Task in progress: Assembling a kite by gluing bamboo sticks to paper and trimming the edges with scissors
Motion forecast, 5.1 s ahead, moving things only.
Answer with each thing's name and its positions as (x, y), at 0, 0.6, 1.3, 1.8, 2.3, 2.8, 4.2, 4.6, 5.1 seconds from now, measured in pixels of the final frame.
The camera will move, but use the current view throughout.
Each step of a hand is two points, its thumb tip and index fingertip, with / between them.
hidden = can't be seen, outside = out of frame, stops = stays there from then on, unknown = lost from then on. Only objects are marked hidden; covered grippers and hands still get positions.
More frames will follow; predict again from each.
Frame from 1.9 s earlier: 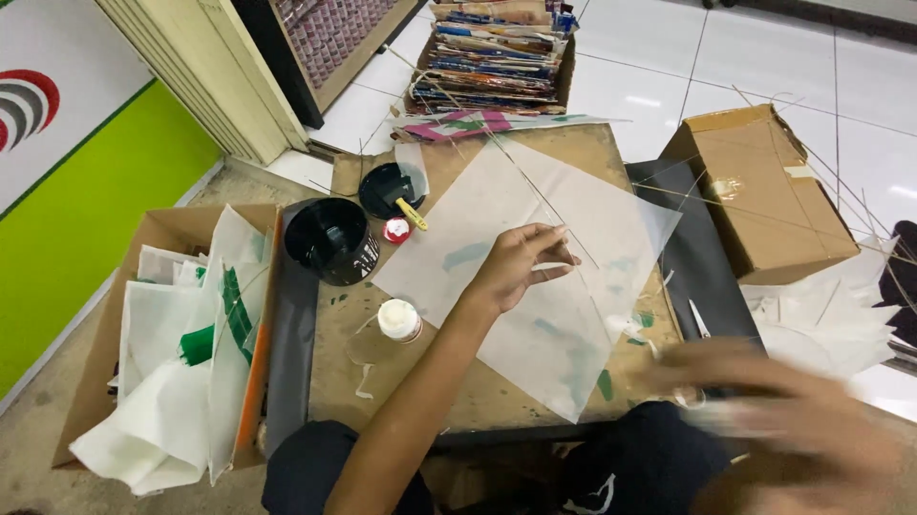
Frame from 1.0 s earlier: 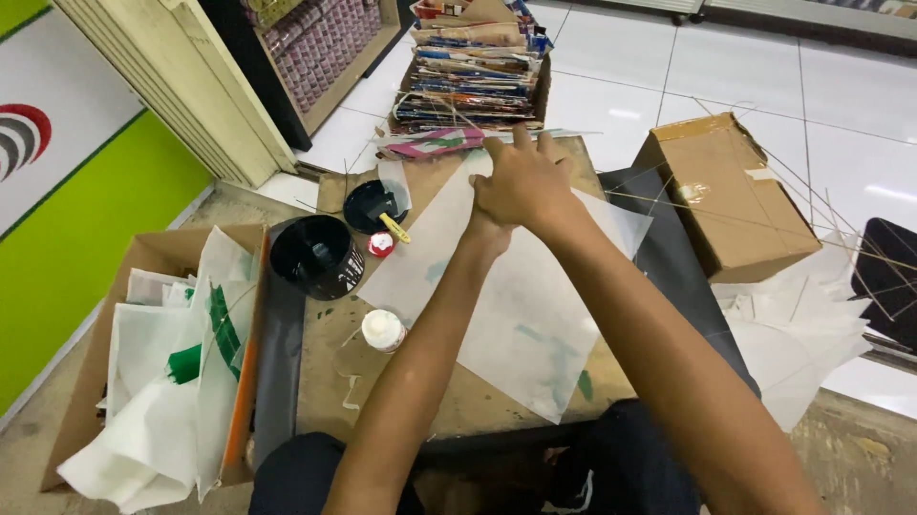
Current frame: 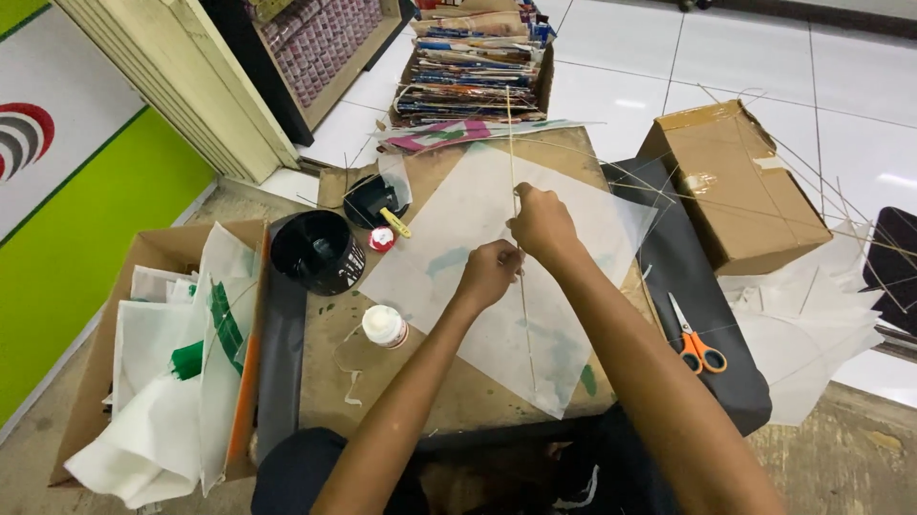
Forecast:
bamboo kite frame: (516, 229) (513, 248) (523, 264) (518, 265) (512, 269) stops
white glue jar: (384, 326) (384, 326) (384, 326) (354, 338) stops
left hand: (516, 256)/(522, 260) (518, 279)/(515, 278) (441, 279)/(440, 279) (404, 272)/(397, 268) (466, 253)/(459, 242) (465, 274)/(461, 264) (473, 284)/(470, 274) stops
right hand: (513, 224)/(519, 194) (515, 247)/(514, 222) (523, 266)/(523, 240) (519, 274)/(519, 249) stops

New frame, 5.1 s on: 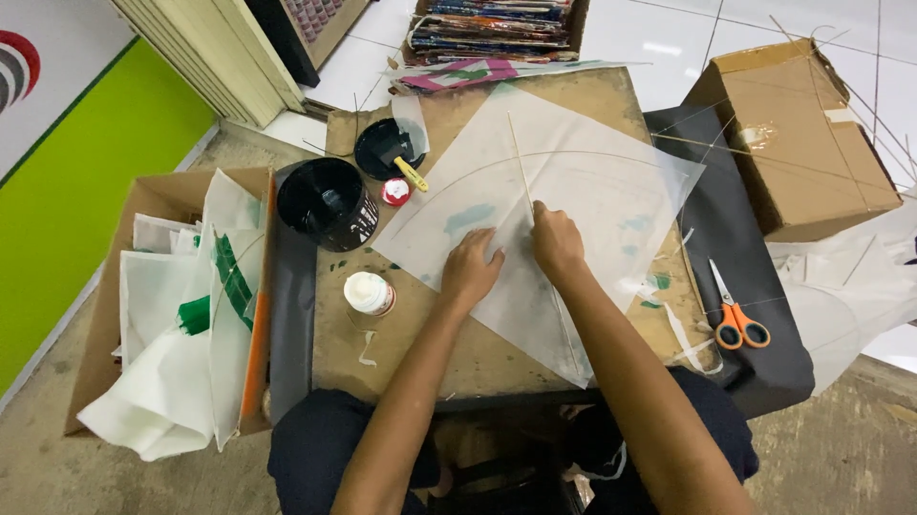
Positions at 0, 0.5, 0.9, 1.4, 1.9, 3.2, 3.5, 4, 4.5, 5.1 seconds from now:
right hand: (541, 235)/(539, 209) (541, 234)/(539, 210) (541, 234)/(540, 212) (542, 237)/(539, 212) (542, 237)/(542, 213) (546, 238)/(537, 217) (548, 238)/(538, 219) (546, 241)/(534, 213) (538, 250)/(527, 220) (523, 264)/(525, 229)

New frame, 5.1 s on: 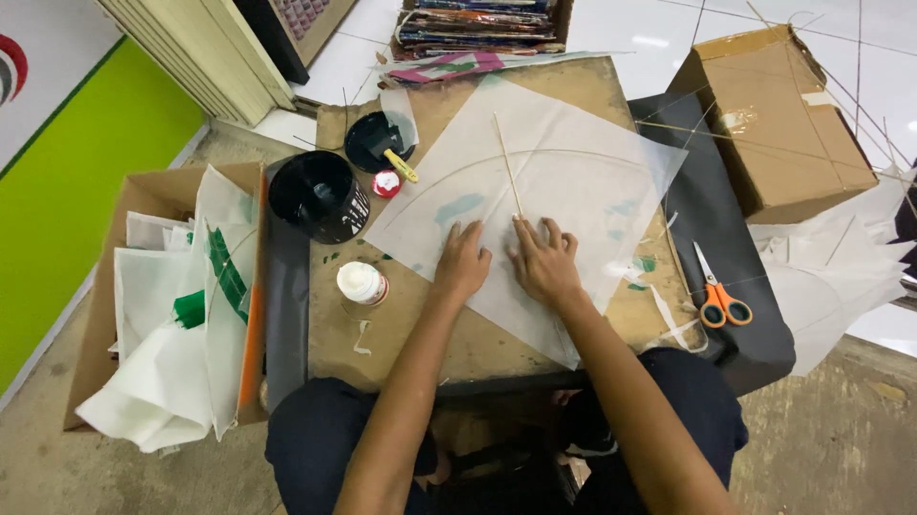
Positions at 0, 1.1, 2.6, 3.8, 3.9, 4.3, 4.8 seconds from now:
bamboo kite frame: (523, 223) (526, 231) (531, 238) (528, 231) (527, 229) (521, 219) (514, 207)
left hand: (482, 246)/(479, 220) (484, 255)/(483, 226) (510, 279)/(509, 251) (502, 268)/(507, 242) (497, 261)/(504, 236) (484, 230)/(492, 206) (485, 206)/(492, 182)
right hand: (512, 250)/(513, 215) (512, 274)/(518, 241) (524, 286)/(526, 254) (533, 281)/(528, 248) (533, 272)/(526, 238) (527, 247)/(517, 208) (505, 216)/(502, 185)

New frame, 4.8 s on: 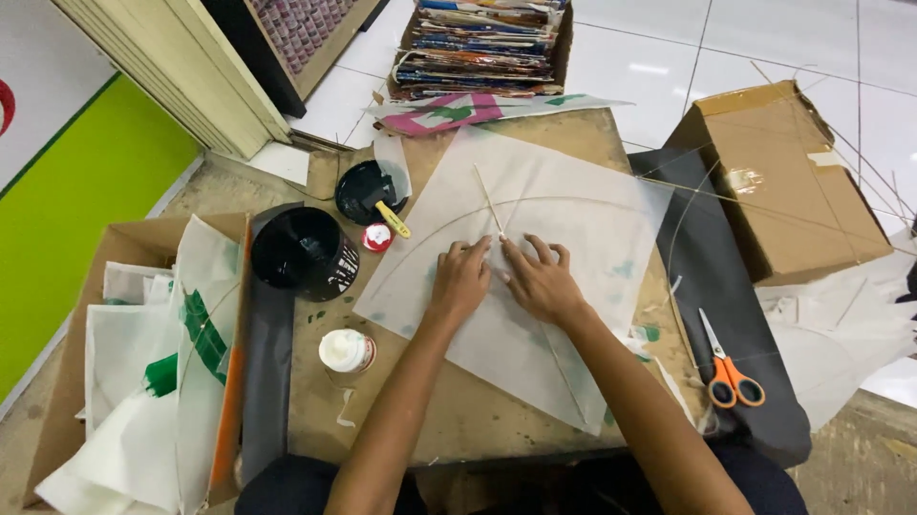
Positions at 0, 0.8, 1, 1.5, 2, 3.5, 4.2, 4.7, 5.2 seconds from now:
bamboo kite frame: (514, 265) (526, 290) (520, 288) (517, 286) (523, 289) (527, 304) (525, 283) stops
white diamond-shaped kite paper: (514, 265) (528, 294) (525, 295) (524, 288) stops
left hand: (484, 264)/(492, 238) (487, 285)/(498, 256) (471, 263)/(489, 236) (469, 242)/(488, 219) (493, 257)/(493, 225) (491, 226)/(505, 185) (485, 218)/(494, 169) (482, 205)/(493, 163) (481, 204)/(493, 163)
right hand: (505, 275)/(501, 241) (511, 309)/(509, 273) (510, 293)/(507, 257) (509, 282)/(504, 247) (507, 274)/(507, 242) (505, 249)/(519, 210) (506, 237)/(508, 202) stops

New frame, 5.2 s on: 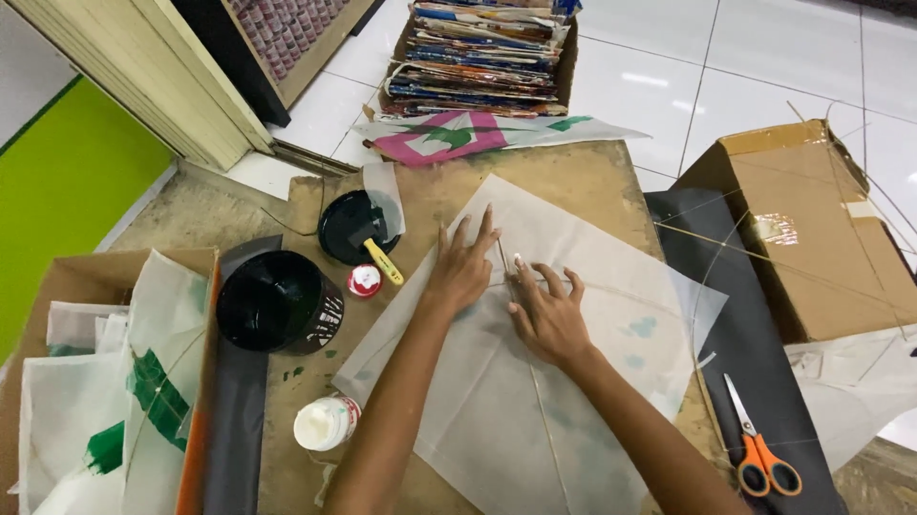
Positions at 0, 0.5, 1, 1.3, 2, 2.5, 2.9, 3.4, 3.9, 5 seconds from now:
left hand: (481, 263)/(495, 218) (480, 260)/(492, 210) (480, 258)/(488, 206) (479, 269)/(489, 221) (510, 408)/(524, 368) (520, 460)/(542, 407) (523, 458)/(549, 407) (525, 467)/(551, 415) (526, 508)/(555, 461) outside/(552, 461)
right hand: (509, 304)/(514, 267) (506, 268)/(508, 229) (501, 274)/(501, 238) (517, 263)/(521, 220) (553, 428)/(549, 376) (551, 479)/(547, 426) (551, 507)/(551, 453) outside/(558, 465) outside/(563, 464) outside/(583, 504)

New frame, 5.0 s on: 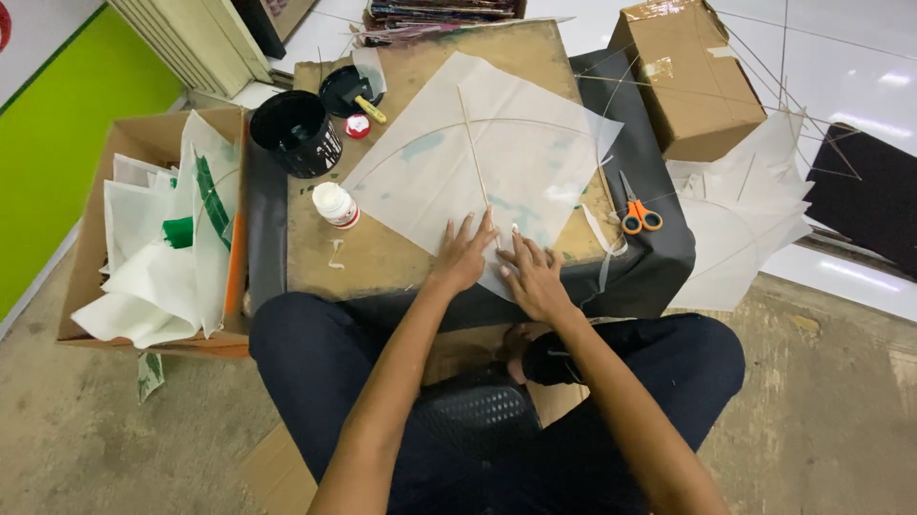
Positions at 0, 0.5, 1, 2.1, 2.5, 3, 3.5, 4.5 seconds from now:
orange-handled scissors: (635, 210) (635, 210) (635, 210) (638, 207) (637, 209) (627, 205) (636, 211) (659, 226)
left hand: (477, 254)/(494, 215) (478, 254)/(495, 224) (487, 247)/(497, 209) (570, 223)/(577, 205) (587, 228)/(597, 213) (600, 226)/(609, 210) (584, 210)/(597, 200) (559, 211)/(564, 191)
right hand: (500, 269)/(512, 230) (509, 294)/(509, 258) (528, 288)/(529, 255) (612, 225)/(622, 192) (631, 230)/(650, 191) (631, 218)/(644, 180) (621, 239)/(636, 181) (664, 226)/(664, 190)

